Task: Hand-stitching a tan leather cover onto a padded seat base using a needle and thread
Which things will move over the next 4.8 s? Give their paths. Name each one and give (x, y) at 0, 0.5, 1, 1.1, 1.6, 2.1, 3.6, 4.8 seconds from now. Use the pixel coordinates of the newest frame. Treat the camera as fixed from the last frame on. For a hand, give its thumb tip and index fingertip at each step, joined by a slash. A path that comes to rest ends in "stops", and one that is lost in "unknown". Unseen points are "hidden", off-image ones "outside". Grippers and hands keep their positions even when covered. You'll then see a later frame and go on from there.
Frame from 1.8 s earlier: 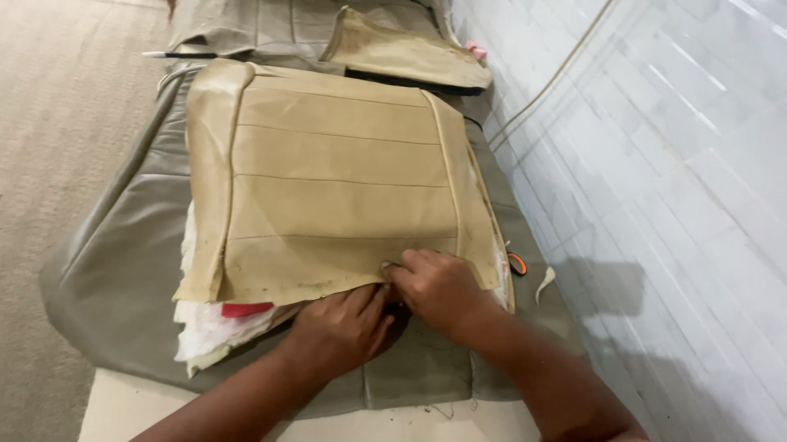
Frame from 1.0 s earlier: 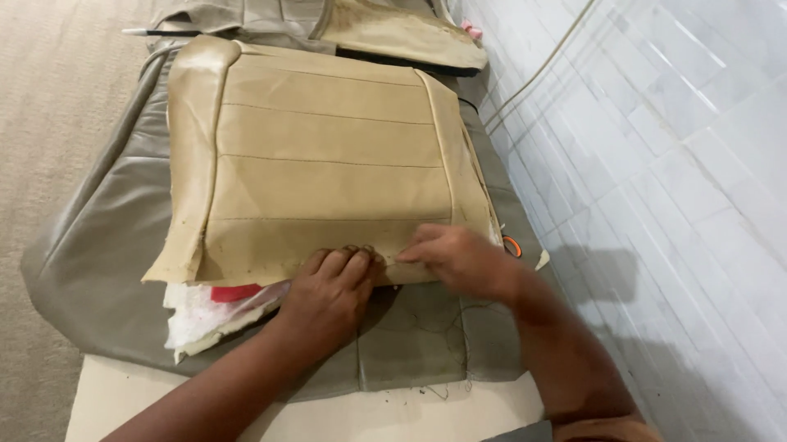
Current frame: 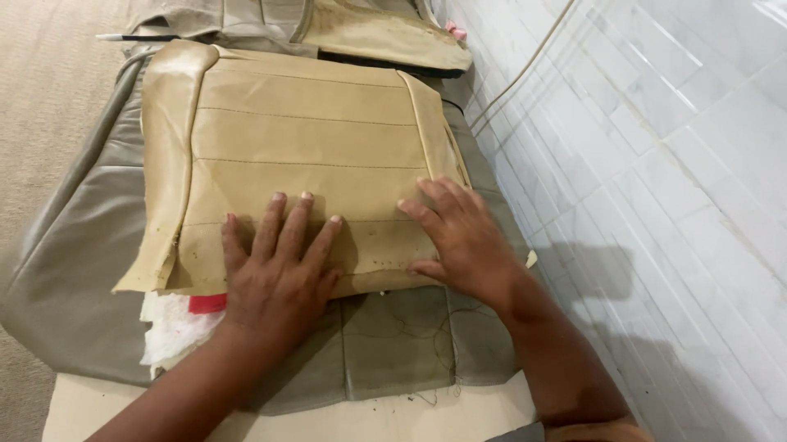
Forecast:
left hand: (335, 260)/(335, 222) (302, 229)/(325, 209) (290, 236)/(317, 200) (291, 256)/(315, 199) (353, 287)/(334, 283) (350, 276)/(341, 287) (323, 263)/(345, 232) (381, 336)/(379, 337)
right hand: (412, 272)/(402, 205) (425, 220)/(411, 201) (411, 257)/(413, 210) (428, 268)/(414, 209) (415, 260)/(416, 264) (381, 258)/(412, 243) (366, 354)/(375, 299) (381, 279)/(405, 284)

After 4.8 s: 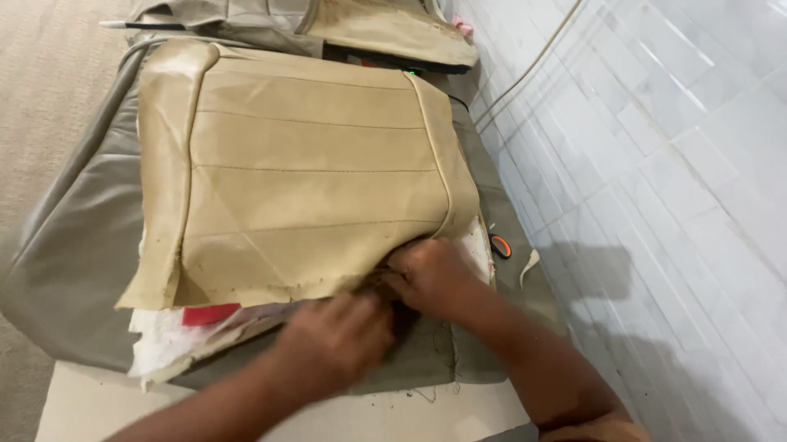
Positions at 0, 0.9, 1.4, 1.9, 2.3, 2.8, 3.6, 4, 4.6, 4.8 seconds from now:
left hand: (382, 330)/(380, 332) (377, 303)/(384, 259) (377, 298)/(384, 254) (307, 322)/(296, 316) (262, 276)/(251, 283) (311, 316)/(311, 296) (381, 343)/(358, 308) (403, 367)/(395, 347) (383, 352)/(378, 282) (386, 351)/(378, 281)
right hand: (382, 274)/(406, 280) (402, 259)/(401, 260) (395, 300)/(396, 259) (394, 287)/(400, 278) (354, 292)/(364, 289) (334, 331)/(323, 298) (406, 274)/(408, 261) (409, 286)/(412, 264) stops

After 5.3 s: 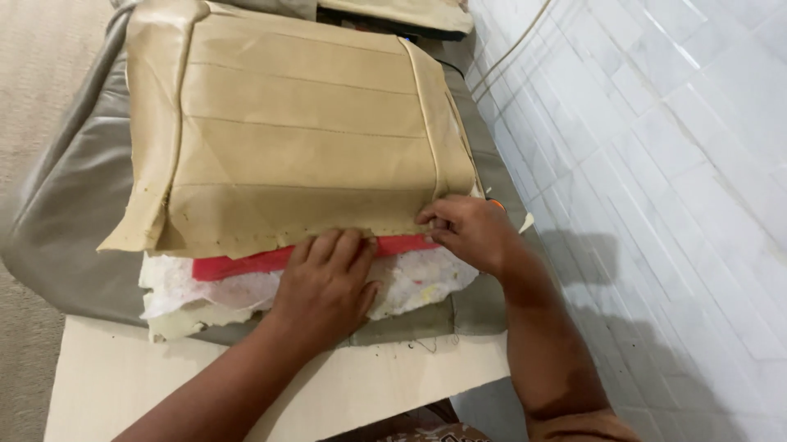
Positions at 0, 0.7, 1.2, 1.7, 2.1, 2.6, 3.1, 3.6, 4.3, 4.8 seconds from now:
tan leather seat cover with padded lining: (299, 144) (297, 147) (294, 143) (297, 146) (296, 143) (297, 151) (284, 121) (288, 130) (282, 117) (284, 117)
sewing needle with thread: hidden hidden hidden (531, 208) (473, 206) (484, 215) (423, 186) (439, 211) (438, 213) (429, 213)
left hand: (379, 288)/(371, 249) (408, 315)/(391, 273) (380, 302)/(380, 281) (385, 301)/(385, 278) (421, 269)/(429, 273) (452, 247)/(444, 256) (421, 197)/(412, 212) (421, 215)/(412, 206) (419, 216)/(424, 222) (422, 219)/(424, 223)
right hand: (428, 235)/(427, 223) (471, 202)/(468, 200) (496, 251)/(495, 243) (538, 213)/(529, 207) (472, 210)/(464, 202) (483, 220)/(475, 210) (423, 186)/(420, 177) (447, 210)/(443, 208) (450, 212)/(443, 217) (437, 213)/(428, 216)

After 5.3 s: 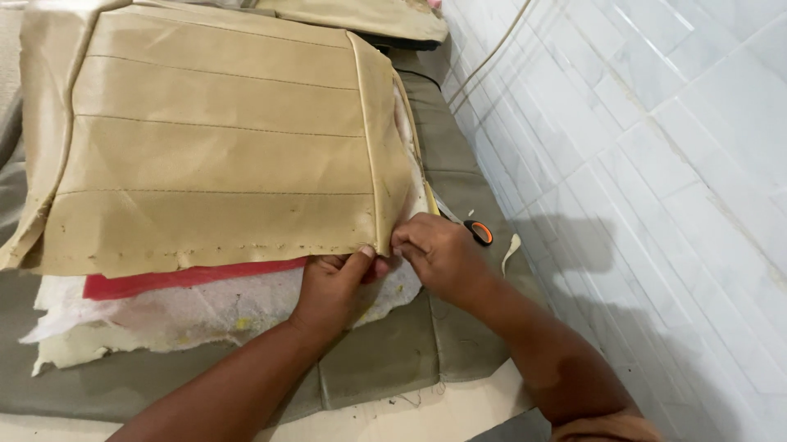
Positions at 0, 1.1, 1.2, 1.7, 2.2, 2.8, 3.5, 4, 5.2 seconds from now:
tan leather seat cover with padded lining: (221, 145) (231, 138) (237, 142) (225, 147) (222, 145) stops
sewing needle with thread: (395, 247) (356, 242) (357, 243) (364, 248) (373, 254) (357, 361) (391, 317) (374, 242) (357, 248)
left hand: (374, 245)/(386, 258) (376, 250)/(381, 261) (376, 262)/(371, 267) (383, 251)/(383, 257) (379, 244)/(389, 249) (381, 249)/(388, 248) (383, 250)/(389, 259) (349, 242)/(359, 257) (329, 244)/(345, 261)
right hand: (395, 245)/(393, 245) (354, 236)/(363, 229) (332, 252)/(338, 245) (432, 257)/(425, 277) (369, 269)/(382, 244) (386, 388)/(361, 399) (414, 350)/(399, 344) (394, 238)/(379, 238) (370, 239)/(363, 241)

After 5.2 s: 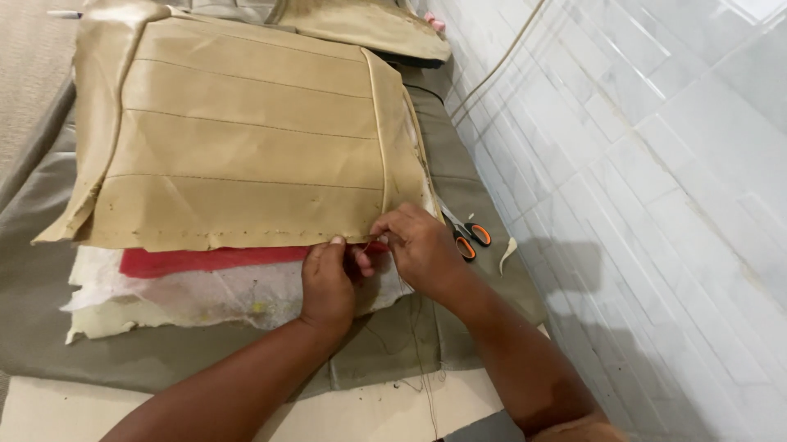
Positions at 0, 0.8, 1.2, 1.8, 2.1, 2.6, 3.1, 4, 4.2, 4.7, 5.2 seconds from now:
sewing needle with thread: (369, 242) (344, 233) (349, 240) (356, 250) (352, 250) (324, 382) (381, 220) (362, 245) (361, 241) (345, 239) (371, 235)
left hand: (342, 239)/(356, 256) (349, 234)/(364, 238) (346, 233)/(337, 253) (286, 230)/(325, 239) (294, 236)/(321, 244) (295, 234)/(319, 245) (313, 234)/(343, 247) (333, 249)/(340, 256) (330, 244)/(340, 252) (326, 240)/(339, 258) (326, 241)/(342, 259)
right hand: (382, 234)/(375, 235) (348, 235)/(350, 227) (323, 337)/(304, 322) (354, 247)/(362, 242) (350, 254)/(355, 249) (332, 398)/(332, 390) (380, 220)/(370, 204) (374, 237)/(366, 240) (371, 234)/(360, 235) (350, 234)/(352, 229) (373, 236)/(380, 233)

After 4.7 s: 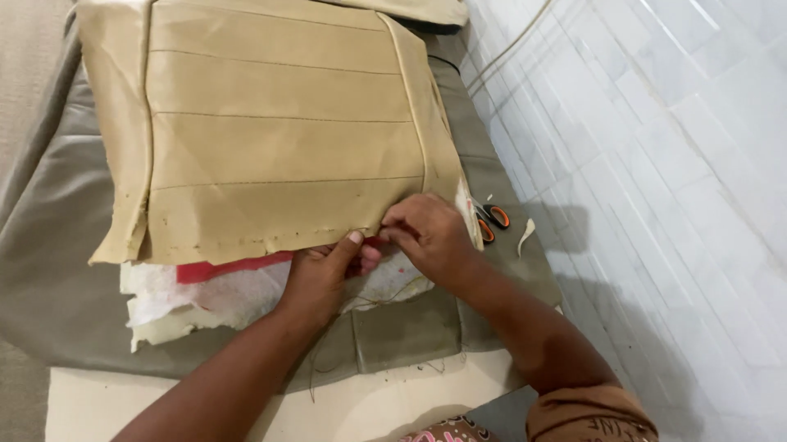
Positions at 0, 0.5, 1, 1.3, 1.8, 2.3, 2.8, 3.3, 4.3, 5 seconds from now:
sewing needle with thread: (380, 231) (402, 224) (364, 231) (362, 234) (359, 239) (348, 370) (402, 225) (393, 229) (365, 230) (336, 410)
left hand: (359, 231)/(372, 248) (360, 232)/(374, 249) (362, 233)/(374, 245) (363, 237)/(375, 242) (346, 240)/(370, 242) (344, 240)/(366, 247) (355, 241)/(361, 243) (356, 242)/(361, 241) (344, 231)/(358, 256) (348, 238)/(360, 256)
right hand: (384, 226)/(386, 221) (403, 224)/(411, 221) (366, 233)/(367, 220) (329, 304)/(322, 300) (360, 239)/(386, 237) (360, 383)/(359, 388) (424, 227)/(405, 225) (410, 224)/(402, 239) (364, 224)/(366, 218) (359, 412)/(347, 420)

